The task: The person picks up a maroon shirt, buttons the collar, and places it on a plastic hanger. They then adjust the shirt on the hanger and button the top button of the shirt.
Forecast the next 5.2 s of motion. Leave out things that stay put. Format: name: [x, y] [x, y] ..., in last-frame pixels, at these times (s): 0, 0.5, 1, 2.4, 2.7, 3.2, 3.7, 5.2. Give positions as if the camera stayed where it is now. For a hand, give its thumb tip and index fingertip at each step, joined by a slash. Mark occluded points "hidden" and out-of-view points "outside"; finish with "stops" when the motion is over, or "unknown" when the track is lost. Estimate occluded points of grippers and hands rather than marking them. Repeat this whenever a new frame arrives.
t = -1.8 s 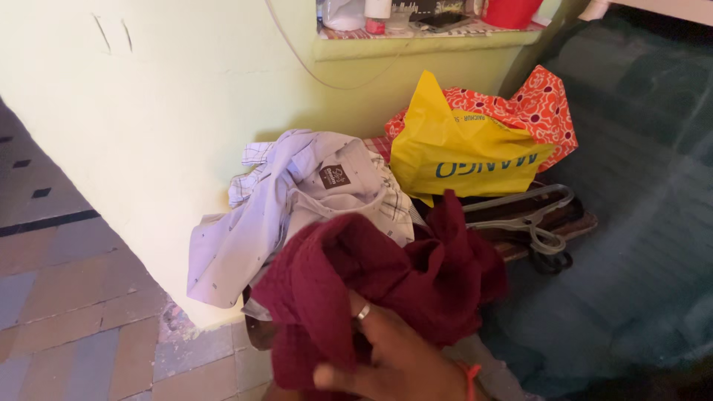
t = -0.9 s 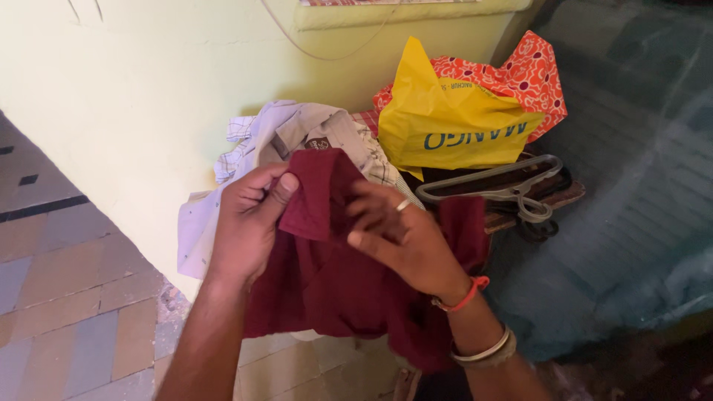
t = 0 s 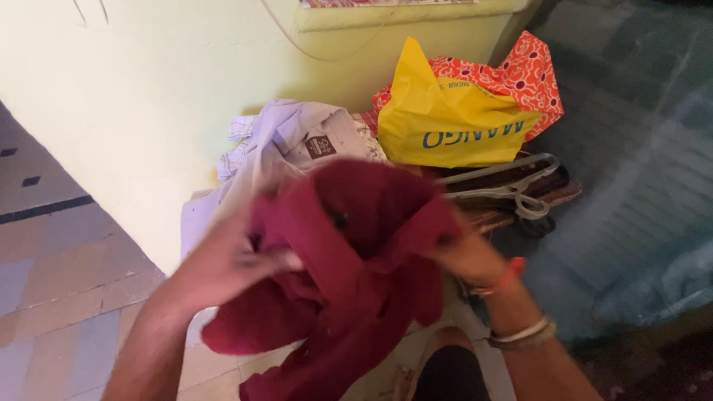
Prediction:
maroon shirt: [345, 267] [331, 303] [324, 243] [338, 248] [336, 248] [331, 258] [330, 261] [331, 245]
left hand: [293, 265]/[295, 242] [246, 257]/[245, 252] [257, 127]/[238, 116] [335, 204]/[329, 200] [331, 204]/[329, 204] [320, 201]/[330, 203] [320, 203]/[323, 198] [309, 195]/[262, 158]
right hand: [418, 246]/[417, 198] [437, 242]/[418, 219] [375, 115]/[388, 104] [346, 205]/[359, 179] [344, 206]/[357, 190] [331, 207]/[343, 205] [342, 207]/[346, 207] [371, 184]/[374, 188]

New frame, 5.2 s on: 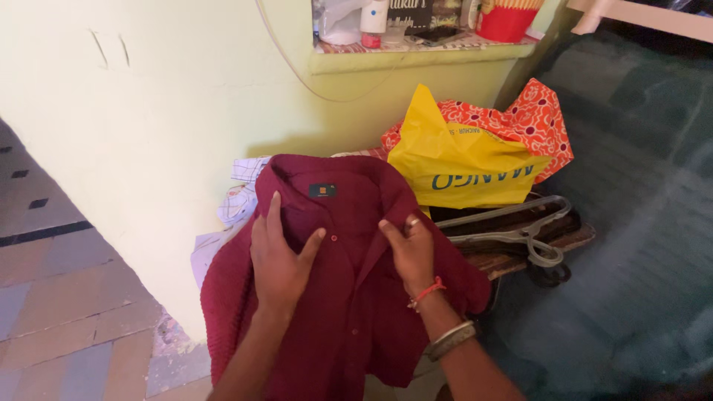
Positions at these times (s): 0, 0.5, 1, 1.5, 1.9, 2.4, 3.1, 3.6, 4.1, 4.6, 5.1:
maroon shirt: [340, 284] [334, 287] [342, 287] [342, 294] [342, 296] [339, 295] [343, 298] [340, 297] [344, 295] [352, 301] [354, 301]
left hand: [319, 232]/[274, 196] [240, 221]/[202, 188] [336, 270]/[332, 256] [344, 269]/[332, 257] [343, 279]/[331, 272] [338, 276]/[333, 269] [329, 277]/[329, 270] [348, 287]/[337, 262] [339, 277]/[336, 261] [339, 287]/[332, 270] [329, 288]/[310, 270]
right hand: [381, 222]/[384, 225] [366, 227]/[375, 230] [350, 262]/[361, 265] [345, 285]/[353, 280] [351, 284]/[351, 282] [347, 277]/[345, 269] [352, 279]/[355, 277] [369, 269]/[362, 281] [376, 270]/[363, 280] [387, 275]/[392, 267] [397, 276]/[406, 264]

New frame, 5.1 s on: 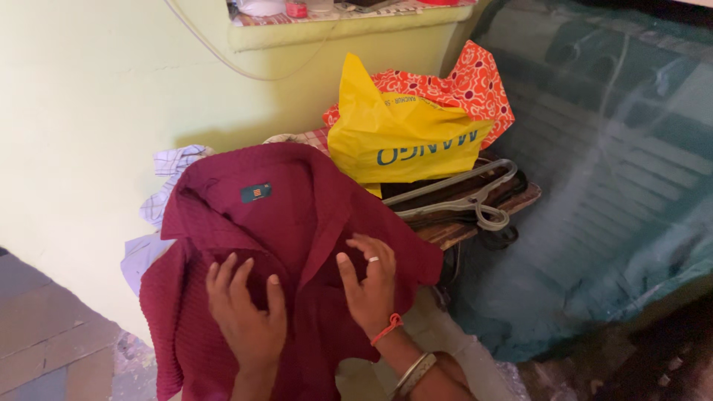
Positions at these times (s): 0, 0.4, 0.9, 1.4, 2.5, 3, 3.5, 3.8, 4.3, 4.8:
maroon shirt: [299, 287] [290, 290] [286, 270] [275, 268] [269, 272] [252, 267] [274, 281] [269, 286] [277, 282] [276, 287]
lavender patterned shirt: [139, 256] [139, 256] [139, 256] [139, 256] [139, 256] [139, 256] [139, 256] [162, 191] [178, 135] [171, 184]
white checked shirt: hidden hidden hidden hidden [227, 132] [227, 132] [227, 132] [227, 132] [227, 132] [237, 115]
left hand: [271, 279]/[246, 263] [222, 264]/[160, 245] [229, 232]/[187, 222] [148, 220]/[141, 210] [189, 227]/[157, 201] [141, 223]/[120, 203] [193, 262]/[169, 244] [193, 267]/[172, 253] [214, 263]/[180, 249] [212, 261]/[181, 246]
right hand: [341, 256]/[350, 242] [335, 236]/[361, 189] [310, 213]/[328, 171] [340, 184]/[341, 163] [304, 178]/[319, 160] [359, 139]/[360, 133] [295, 166]/[301, 150] [216, 196]/[226, 156] [218, 31]/[228, 22] [270, 208]/[254, 150]

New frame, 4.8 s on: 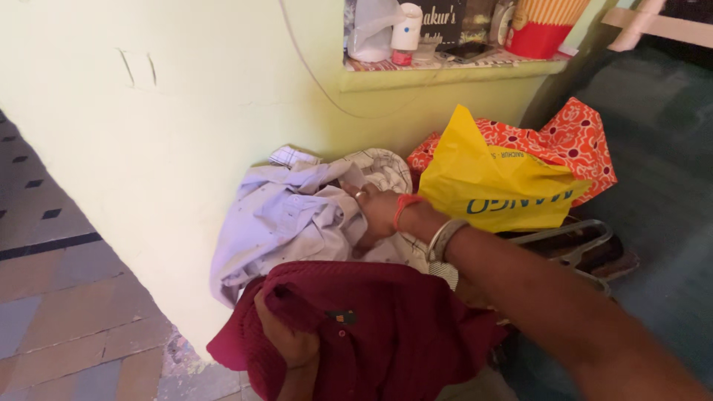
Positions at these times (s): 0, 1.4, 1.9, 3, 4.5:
maroon shirt: [362, 340] [341, 358] [340, 362] [399, 289] [376, 349]
lavender patterned shirt: [292, 223] [311, 211] [299, 203] hidden [318, 197]
white checked shirt: [381, 173] hidden [416, 200] stops
left hand: [303, 299]/[277, 279] [304, 302]/[281, 286] [309, 306]/[284, 288] [268, 152]/[249, 126] [334, 301]/[324, 314]
right hand: [358, 251]/[349, 189] [378, 187]/[374, 172] [351, 173]/[362, 147] [463, 119]/[480, 104] [405, 271]/[409, 269]

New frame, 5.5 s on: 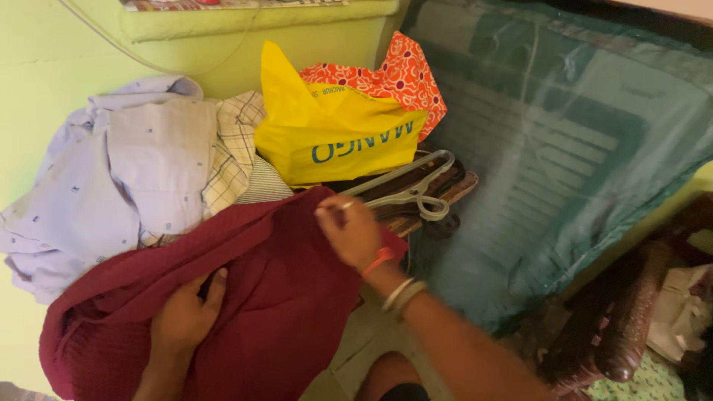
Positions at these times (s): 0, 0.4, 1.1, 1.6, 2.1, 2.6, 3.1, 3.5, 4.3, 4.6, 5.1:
maroon shirt: [228, 306] [236, 294] [235, 298] [238, 293] [260, 309] [256, 315] [255, 318] [219, 347] [122, 182] [184, 258] [188, 259]
left hand: [222, 277]/[218, 273] [224, 274]/[217, 271] [222, 274]/[215, 271] [231, 272]/[219, 268] [253, 295]/[238, 287] [257, 313]/[234, 289] [247, 314]/[228, 287] [169, 267]/[167, 245] outside [120, 159]/[59, 146] [171, 214]/[116, 197]
right hand: [321, 213]/[325, 208] [424, 223]/[435, 195] [432, 224]/[437, 192] [427, 218]/[440, 190] [430, 223]/[439, 195] [432, 225]/[440, 195] [424, 224]/[436, 191] [256, 307]/[261, 274] outside [183, 153]/[195, 101] [200, 210]/[212, 165]

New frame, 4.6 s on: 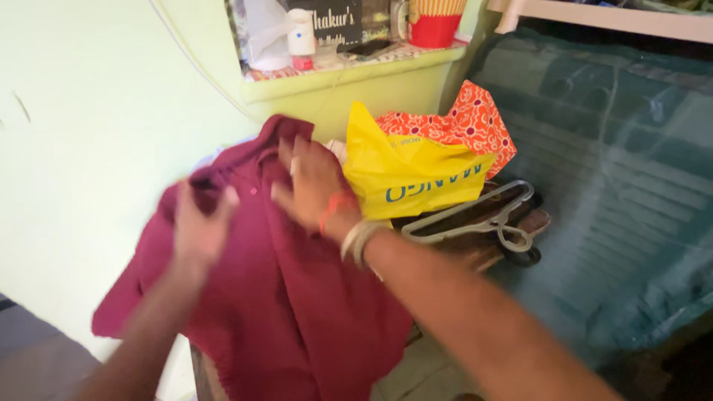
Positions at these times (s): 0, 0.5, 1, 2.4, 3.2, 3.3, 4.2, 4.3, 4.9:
maroon shirt: [267, 273] [270, 274] [307, 223] stops
bunch of grey and black plastic hangers: [479, 219] [479, 219] [479, 219] [485, 211] [502, 211] [501, 212] [494, 211] [495, 212] [514, 189]
left hand: [235, 187]/[190, 175] [264, 234]/[223, 217] [404, 256]/[398, 219] [410, 236]/[403, 234] [415, 237]/[408, 235] [415, 237]/[409, 234] [415, 237]/[408, 236] [414, 237]/[408, 236] [407, 233]/[400, 230]
right hand: [277, 183]/[291, 141] [287, 232]/[298, 194] [459, 235]/[472, 207] [498, 254]/[504, 244] [514, 258]/[520, 258] [513, 265]/[520, 264] [505, 260]/[512, 257] [505, 257]/[514, 254] [530, 227]/[539, 221]

